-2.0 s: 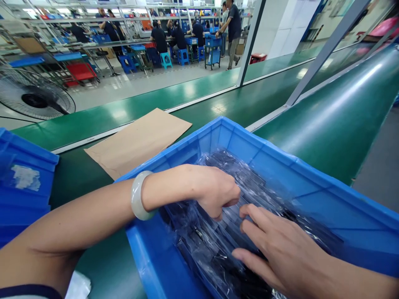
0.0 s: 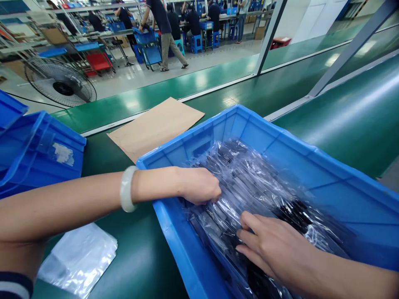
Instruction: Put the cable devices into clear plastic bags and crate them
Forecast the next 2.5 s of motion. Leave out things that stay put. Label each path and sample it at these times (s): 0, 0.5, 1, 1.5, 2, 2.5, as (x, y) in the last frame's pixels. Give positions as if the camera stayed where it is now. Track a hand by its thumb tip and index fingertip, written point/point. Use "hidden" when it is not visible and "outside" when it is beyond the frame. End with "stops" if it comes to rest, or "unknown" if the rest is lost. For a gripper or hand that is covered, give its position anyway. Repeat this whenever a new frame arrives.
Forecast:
right hand: (242, 243)/(247, 248) (246, 243)/(249, 248) (247, 233)/(249, 239) (245, 273)/(253, 269) (257, 243)/(256, 249) (243, 269)/(250, 270)

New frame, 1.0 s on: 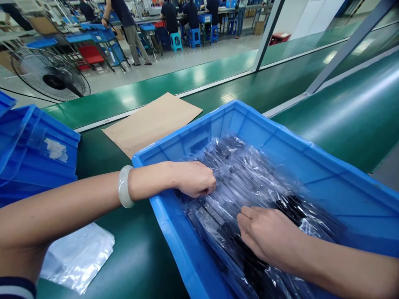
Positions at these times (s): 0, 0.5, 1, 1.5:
right hand: (244, 227)/(246, 233) (242, 264)/(249, 261) (253, 237)/(253, 243) (240, 261)/(247, 262)

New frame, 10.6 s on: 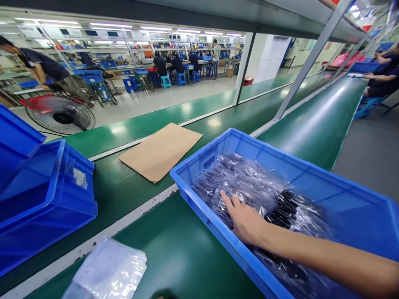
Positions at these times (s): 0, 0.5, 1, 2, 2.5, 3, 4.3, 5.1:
bunch of bagged cable devices: (236, 208) (244, 209) (224, 255) outside outside hidden hidden hidden
right hand: (229, 229)/(222, 191) (245, 222)/(240, 177) unknown

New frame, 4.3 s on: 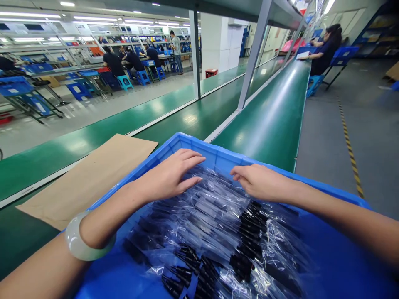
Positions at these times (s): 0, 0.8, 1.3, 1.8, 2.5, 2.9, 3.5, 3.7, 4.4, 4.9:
left hand: (203, 179)/(208, 161) (196, 173)/(200, 155) (198, 178)/(203, 161) (208, 193)/(209, 195) (202, 192)/(202, 194) (201, 189)/(201, 190) (195, 208)/(191, 215) (194, 204)/(190, 211) stops
right hand: (241, 181)/(231, 181) (237, 187)/(226, 185) (233, 195)/(224, 195) (228, 201)/(233, 204) (227, 205)/(229, 204) (226, 199)/(232, 204) (218, 216)/(224, 210) (224, 209)/(227, 211) (220, 224)/(226, 224) (218, 231)/(224, 230)

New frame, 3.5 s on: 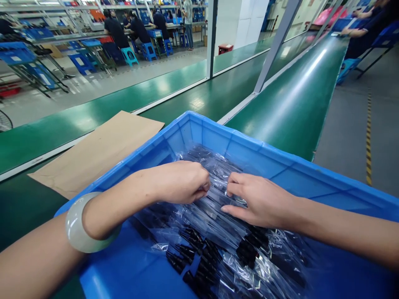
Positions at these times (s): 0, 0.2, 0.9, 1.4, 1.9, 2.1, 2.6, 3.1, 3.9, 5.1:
left hand: (203, 193)/(198, 199) (201, 189)/(197, 195) (203, 187)/(197, 192) (203, 188)/(198, 193) stops
right hand: (226, 203)/(232, 198) (232, 196)/(235, 199) (228, 211)/(233, 212) (225, 218)/(231, 217) (222, 230)/(230, 231) (222, 242)/(227, 242) unknown

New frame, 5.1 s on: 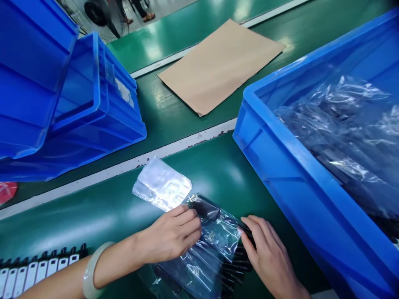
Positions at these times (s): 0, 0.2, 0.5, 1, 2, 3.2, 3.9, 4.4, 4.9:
bagged cable device: (218, 218) (215, 215) (216, 214) (208, 210) (218, 203) (216, 251) hidden (351, 169) (326, 186)
left hand: (198, 235)/(199, 231) (199, 236)/(201, 232) (200, 234)/(202, 230) (195, 248)/(199, 238) (184, 262)/(193, 255) (189, 234)/(201, 234) unknown
right hand: (243, 232)/(240, 220) (243, 232)/(235, 214) (251, 238)/(239, 214) (227, 222)/(220, 217) (237, 229)/(226, 214) (254, 291)/(234, 272) unknown

